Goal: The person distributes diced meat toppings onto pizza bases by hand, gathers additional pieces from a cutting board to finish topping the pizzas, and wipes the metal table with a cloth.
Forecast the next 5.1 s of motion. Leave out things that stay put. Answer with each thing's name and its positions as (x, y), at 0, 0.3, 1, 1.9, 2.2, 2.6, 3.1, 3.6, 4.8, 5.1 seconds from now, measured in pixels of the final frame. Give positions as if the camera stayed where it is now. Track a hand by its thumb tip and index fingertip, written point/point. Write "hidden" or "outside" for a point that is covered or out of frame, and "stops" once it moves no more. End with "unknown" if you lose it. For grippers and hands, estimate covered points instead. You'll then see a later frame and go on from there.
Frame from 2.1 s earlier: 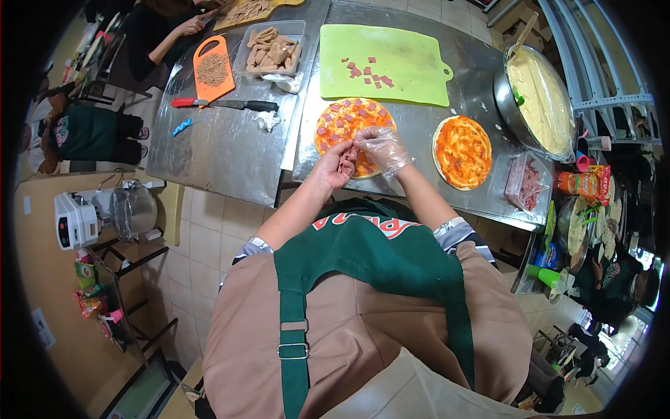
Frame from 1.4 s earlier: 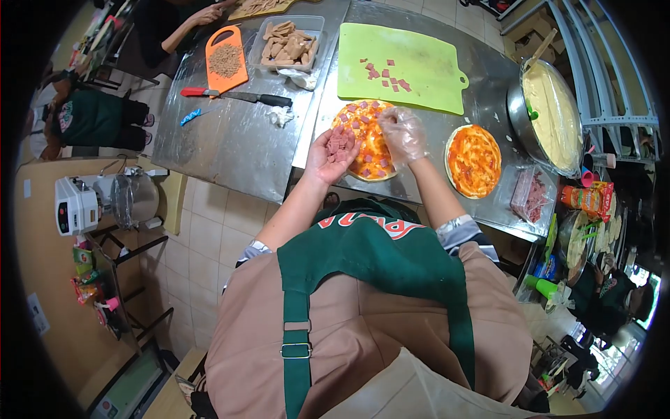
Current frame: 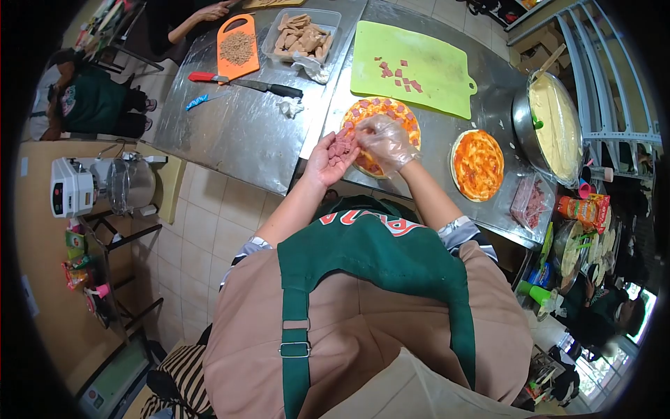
handful of pink diced meat: (340, 148) (349, 148) (356, 162) (345, 163) (344, 164) (344, 163) (344, 162) (356, 166) (354, 157) (345, 157)
left hand: (330, 135)/(345, 132) (345, 131)/(359, 130) (362, 145)/(365, 148) (348, 144)/(352, 147) (346, 145)/(350, 147) (347, 144)/(351, 145) (347, 143)/(351, 145) (364, 150)/(369, 150) (346, 136)/(364, 144) (331, 141)/(354, 142)
right hand: (360, 133)/(357, 131) (359, 148)/(358, 142) (372, 150)/(372, 150) (386, 123)/(390, 126) (393, 119)/(396, 124) (399, 127)/(405, 134) (404, 131)/(403, 129) (365, 152)/(367, 146) (379, 151)/(377, 142) (401, 141)/(398, 138)

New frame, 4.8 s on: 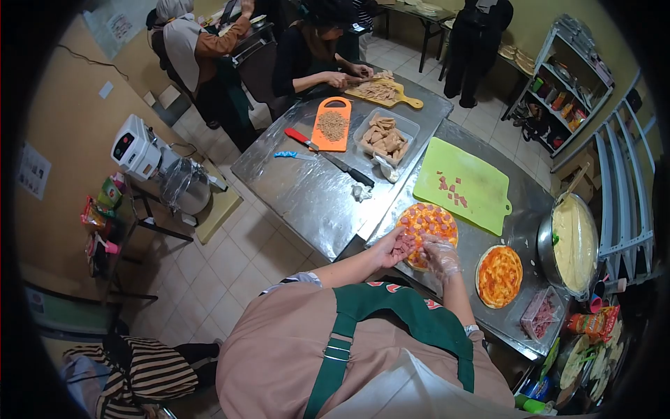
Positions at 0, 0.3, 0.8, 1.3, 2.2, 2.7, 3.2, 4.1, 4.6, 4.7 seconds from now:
handful of pink diced meat: (402, 245) (395, 243) (379, 242) (378, 243) (378, 239) (400, 240) (398, 250) (401, 257) (398, 261) (395, 260)
left hand: (401, 227)/(413, 237) (389, 227)/(406, 233) (376, 229)/(388, 232) (375, 231)/(386, 232) (373, 228)/(385, 229) (397, 228)/(411, 231) (406, 232)/(419, 236) (407, 241)/(409, 248) (405, 251)/(406, 255) (404, 247)/(406, 252)
right hand: (424, 243)/(424, 237) (442, 240)/(440, 237) (451, 244)/(452, 244) (436, 241)/(439, 242) (424, 239)/(425, 238) (413, 243)/(414, 241) (400, 248)/(404, 243) (415, 250)/(417, 245) (412, 256)/(412, 259) (418, 253)/(416, 256)

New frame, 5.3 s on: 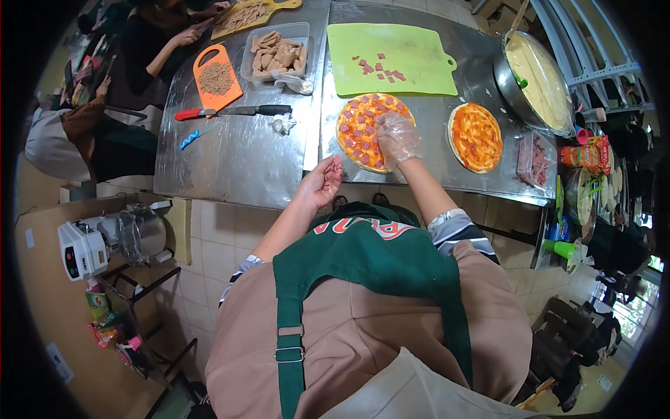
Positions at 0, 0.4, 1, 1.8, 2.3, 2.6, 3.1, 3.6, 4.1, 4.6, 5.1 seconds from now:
handful of pink diced meat: (330, 178) (352, 173) (403, 146) (455, 140) (443, 141) (437, 143) (438, 142) (447, 138) (444, 140) (445, 132) (457, 136)
left hand: (330, 158)/(338, 160) (354, 155)/(358, 160) (396, 129)/(409, 131) (454, 127)/(462, 130) (441, 127)/(447, 127) (434, 130)/(439, 129) (435, 128)/(442, 128) (440, 122)/(455, 125) (437, 125)/(451, 127) (432, 113)/(452, 115) (445, 109)/(470, 117)
right hand: (379, 125)/(382, 126) (364, 159)/(363, 156) (468, 120)/(466, 119) (467, 127)/(465, 126) (471, 110)/(470, 110) (478, 114)/(473, 110) (475, 128)/(471, 127) (468, 129)/(460, 122) (486, 108)/(483, 108) (480, 117)/(476, 111) (466, 134)/(462, 126)

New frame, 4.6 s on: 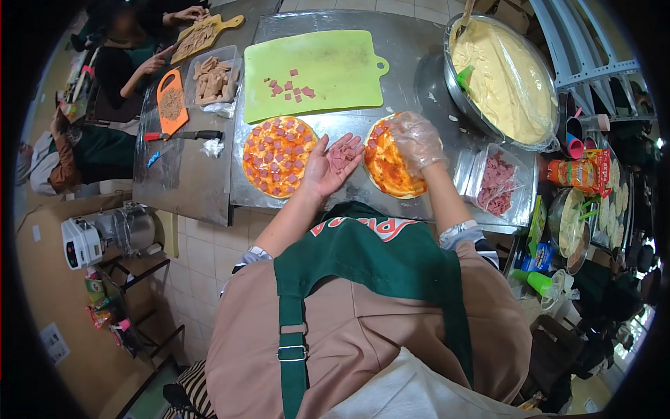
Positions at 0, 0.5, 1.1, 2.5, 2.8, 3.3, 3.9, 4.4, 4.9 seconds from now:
handful of pink diced meat: (341, 156) (346, 163) (342, 158) (338, 164) (340, 161) (347, 167) (349, 169) (349, 170) (341, 173)
left hand: (325, 136)/(352, 135) (332, 132)/(367, 138) (330, 144)/(349, 142) (334, 149)/(347, 139) (327, 139)/(349, 135) (342, 146)/(358, 143) (349, 148)/(363, 142) (353, 150)/(363, 145) (341, 152)/(346, 151)
right hand: (394, 133)/(393, 125) (352, 162)/(351, 151) (419, 124)/(418, 122) (425, 131)/(426, 127) (374, 147)/(372, 139) (362, 158)/(365, 153) (364, 160)/(363, 157) (372, 149)/(369, 145) (376, 157)/(382, 156)

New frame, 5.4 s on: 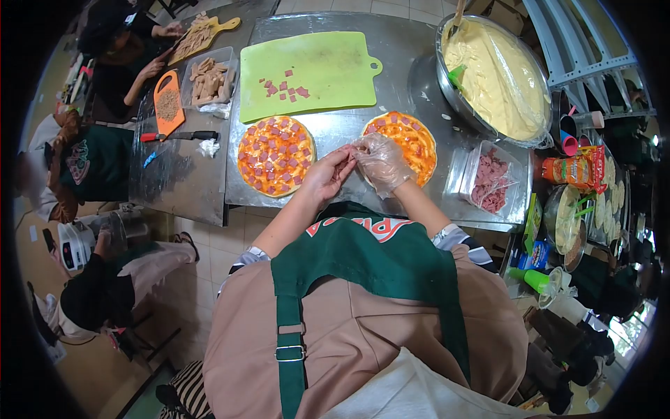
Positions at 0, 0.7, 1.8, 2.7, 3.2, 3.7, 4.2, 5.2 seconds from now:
handful of pink diced meat: (341, 170) (347, 172) (349, 173) (351, 175) (339, 172) (344, 174) (343, 176) (339, 185)
left hand: (344, 150)/(351, 147) (354, 151)/(359, 150) (354, 154)/(357, 150) (356, 157)/(361, 155) (343, 154)/(345, 151) (352, 158)/(353, 155) (354, 157)/(358, 158) (346, 167)/(352, 168)
right hand: (356, 151)/(356, 148) (366, 156)/(367, 156) (364, 154)/(364, 152) (369, 163)/(367, 160) (428, 136)/(428, 136) (360, 164)/(357, 153) (361, 162)/(360, 156) (363, 168)/(366, 158)

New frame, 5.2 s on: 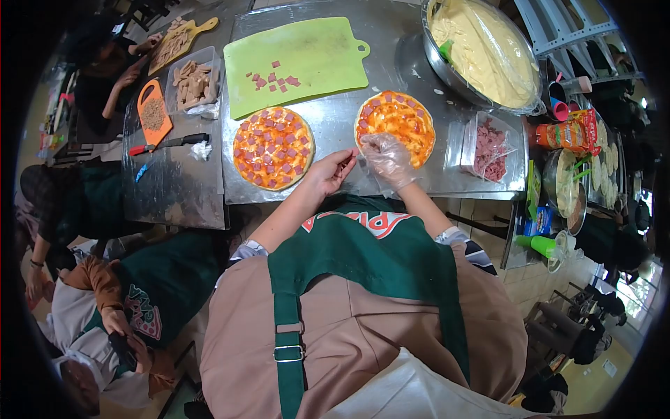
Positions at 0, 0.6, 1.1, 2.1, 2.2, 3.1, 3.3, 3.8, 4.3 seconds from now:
handful of pink diced meat: (341, 170) (343, 149) (349, 149) (360, 151) (359, 154) (363, 149) (365, 153) (369, 158) (378, 155)
left hand: (346, 150)/(353, 151) (331, 129)/(353, 131) (342, 131)/(359, 127) (355, 127)/(376, 132) (356, 130)/(376, 132) (357, 121)/(378, 127) (372, 130)/(380, 133) (379, 139)/(383, 143) (389, 136)/(393, 140)
right hand: (365, 149)/(367, 139) (381, 158)/(386, 156) (370, 147)/(372, 145) (379, 144)/(378, 139) (380, 144)/(379, 140) (379, 136)/(378, 131) (386, 133)/(386, 128) (389, 145)/(390, 140) (401, 142)/(404, 138)

